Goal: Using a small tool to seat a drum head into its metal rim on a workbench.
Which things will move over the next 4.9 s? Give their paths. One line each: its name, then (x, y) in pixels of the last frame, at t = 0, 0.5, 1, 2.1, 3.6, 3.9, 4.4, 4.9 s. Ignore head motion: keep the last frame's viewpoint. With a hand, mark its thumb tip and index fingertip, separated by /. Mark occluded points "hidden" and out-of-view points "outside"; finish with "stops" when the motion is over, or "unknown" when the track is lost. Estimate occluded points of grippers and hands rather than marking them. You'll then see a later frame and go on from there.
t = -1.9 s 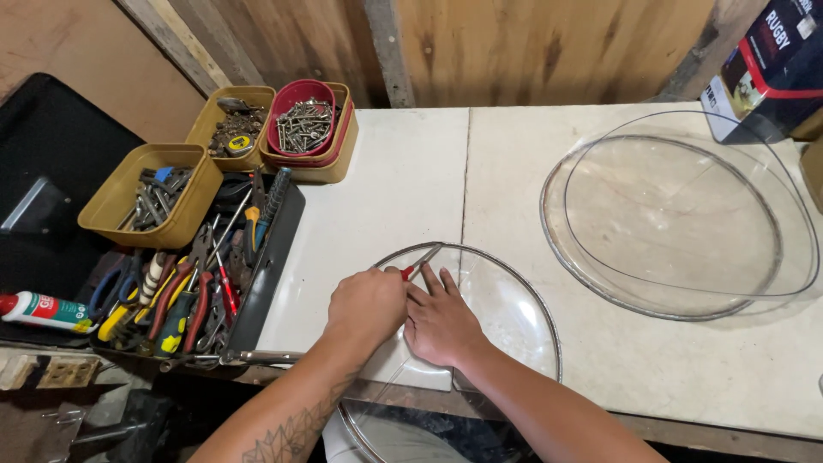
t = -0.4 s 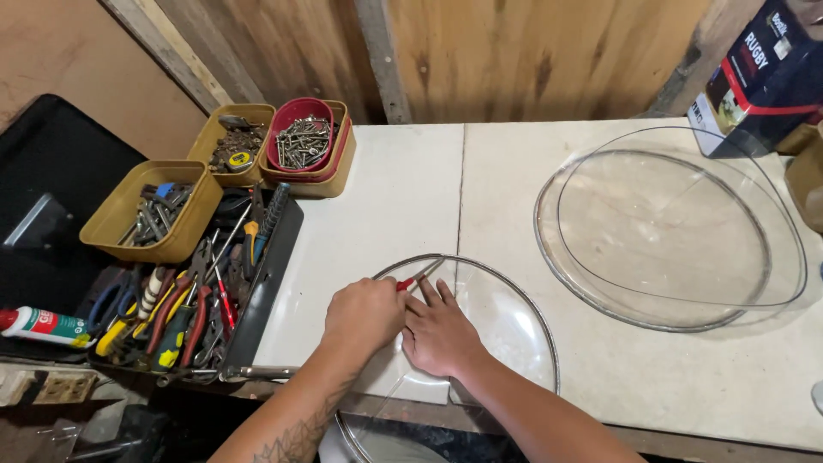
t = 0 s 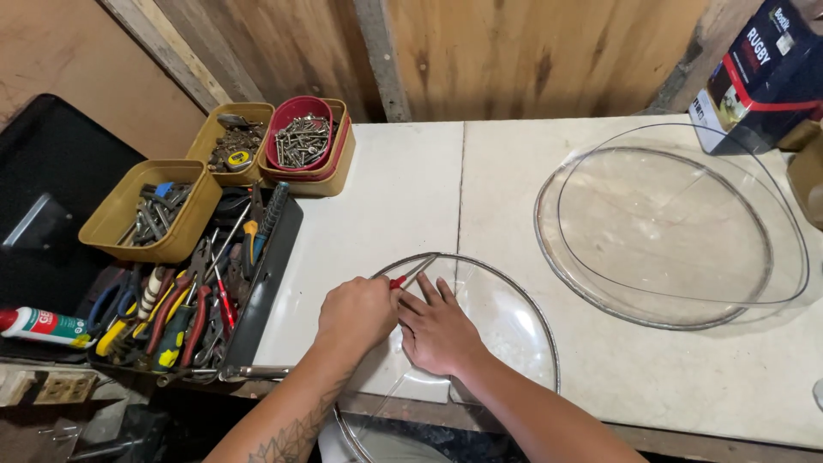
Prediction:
red-handled screwdriver: (403, 279) (402, 275) (407, 273) (407, 282) (407, 308) (410, 309) (406, 311) (402, 302)
clear drum head with metal rim: (445, 369) (445, 369) (445, 369) (445, 369) (445, 369) (445, 369) (428, 371) (446, 363)
left hand: (392, 295)/(379, 301) (390, 285)/(379, 288) (391, 292)/(382, 294) (399, 292)/(408, 276) (407, 348)/(402, 329) (350, 341)/(341, 317) (239, 384)/(241, 370) (392, 340)/(388, 308)
right hand: (403, 329)/(394, 305) (404, 329)/(389, 303) (403, 327)/(393, 305) (402, 329)/(395, 305) (408, 337)/(398, 302) (414, 326)/(407, 300) (406, 327)/(404, 303) (410, 317)/(417, 282)

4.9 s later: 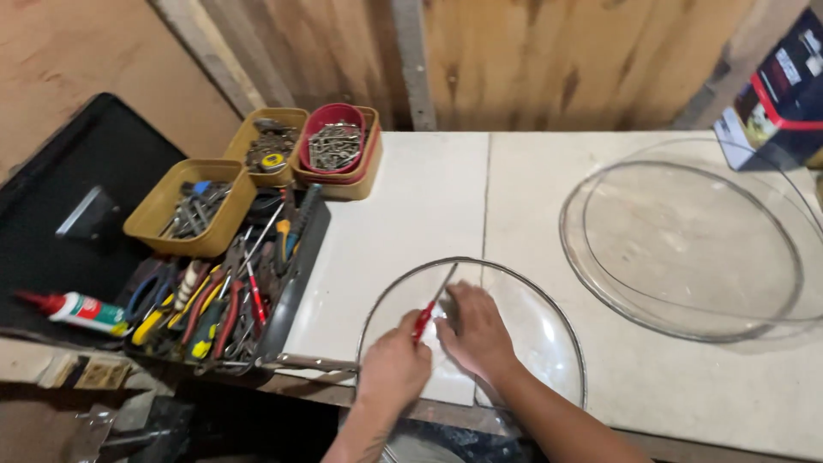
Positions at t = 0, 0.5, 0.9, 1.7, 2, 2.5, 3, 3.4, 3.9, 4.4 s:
red-handled screwdriver: (431, 307) (442, 292) stops
left hand: (421, 345)/(417, 313) (428, 317)/(428, 295) (426, 313)/(427, 294) (433, 301)/(434, 289) (439, 300)/(435, 290) (431, 299)/(429, 287) (435, 301)/(434, 288) stops
right hand: (438, 323)/(446, 289) (441, 317)/(444, 293) (443, 317)/(443, 292) (439, 319)/(434, 306) (438, 320)/(435, 311) stops

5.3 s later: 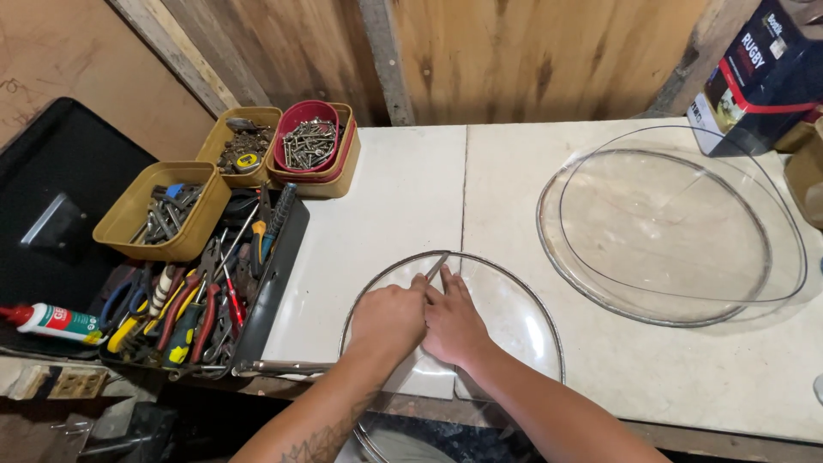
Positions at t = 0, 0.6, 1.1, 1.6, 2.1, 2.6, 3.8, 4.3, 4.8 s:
left hand: (417, 304)/(418, 284) (410, 293)/(409, 279) (407, 293)/(410, 278) (413, 291)/(415, 277) (409, 291)/(410, 277) (405, 289)/(409, 276) (415, 282)/(412, 273) (416, 294)/(413, 275) (409, 299)/(410, 285)

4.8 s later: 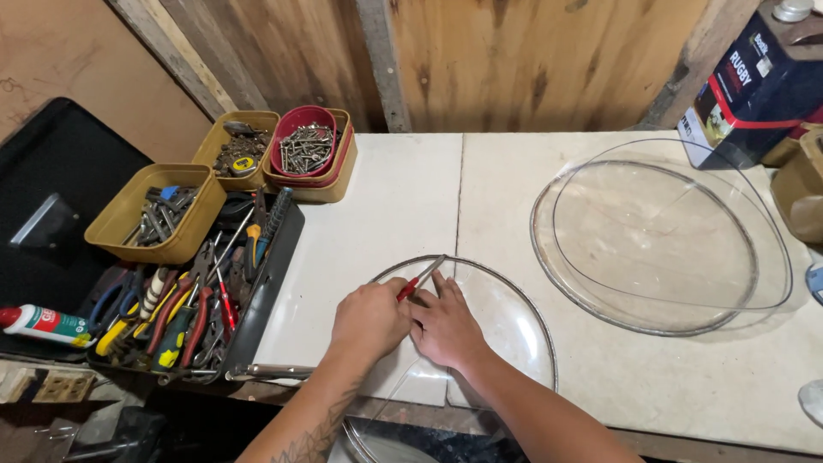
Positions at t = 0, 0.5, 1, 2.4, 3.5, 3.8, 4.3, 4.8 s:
red-handled screwdriver: (413, 284) (411, 275) (422, 283) (416, 279) (416, 279) (418, 275) (415, 276) (414, 266)
left hand: (403, 305)/(404, 290) (403, 291)/(405, 282) (417, 303)/(414, 287) (411, 299)/(406, 289) (411, 295)/(408, 286) (413, 289)/(416, 283) (408, 284)/(406, 280) (408, 275)/(409, 268)

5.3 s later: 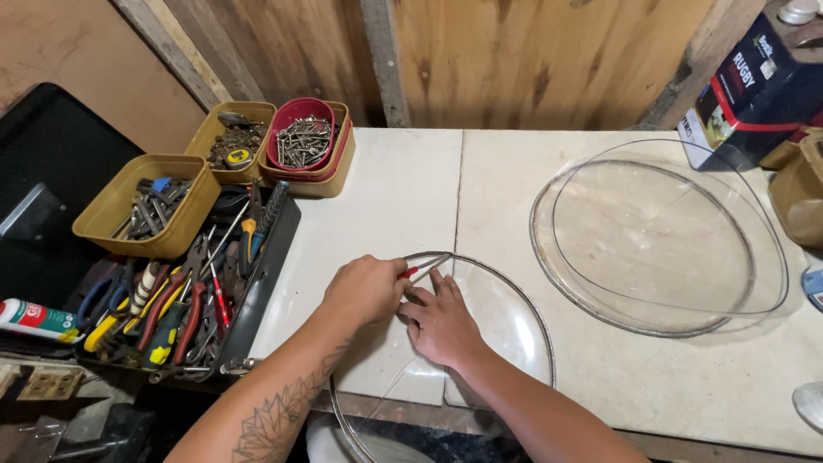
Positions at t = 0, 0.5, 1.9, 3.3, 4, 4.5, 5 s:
red-handled screwdriver: (411, 271) (414, 269) (417, 279) (388, 280) (390, 284) (384, 283) (392, 281)
left hand: (403, 283)/(402, 274) (407, 277)/(405, 272) (414, 286)/(410, 280) (380, 293)/(378, 287) (381, 297)/(379, 292) (375, 297)/(373, 292) (382, 296)/(383, 288)
right hand: (408, 322)/(402, 313) (408, 323)/(400, 312) (408, 325)/(407, 316) (387, 340)/(380, 326) stops

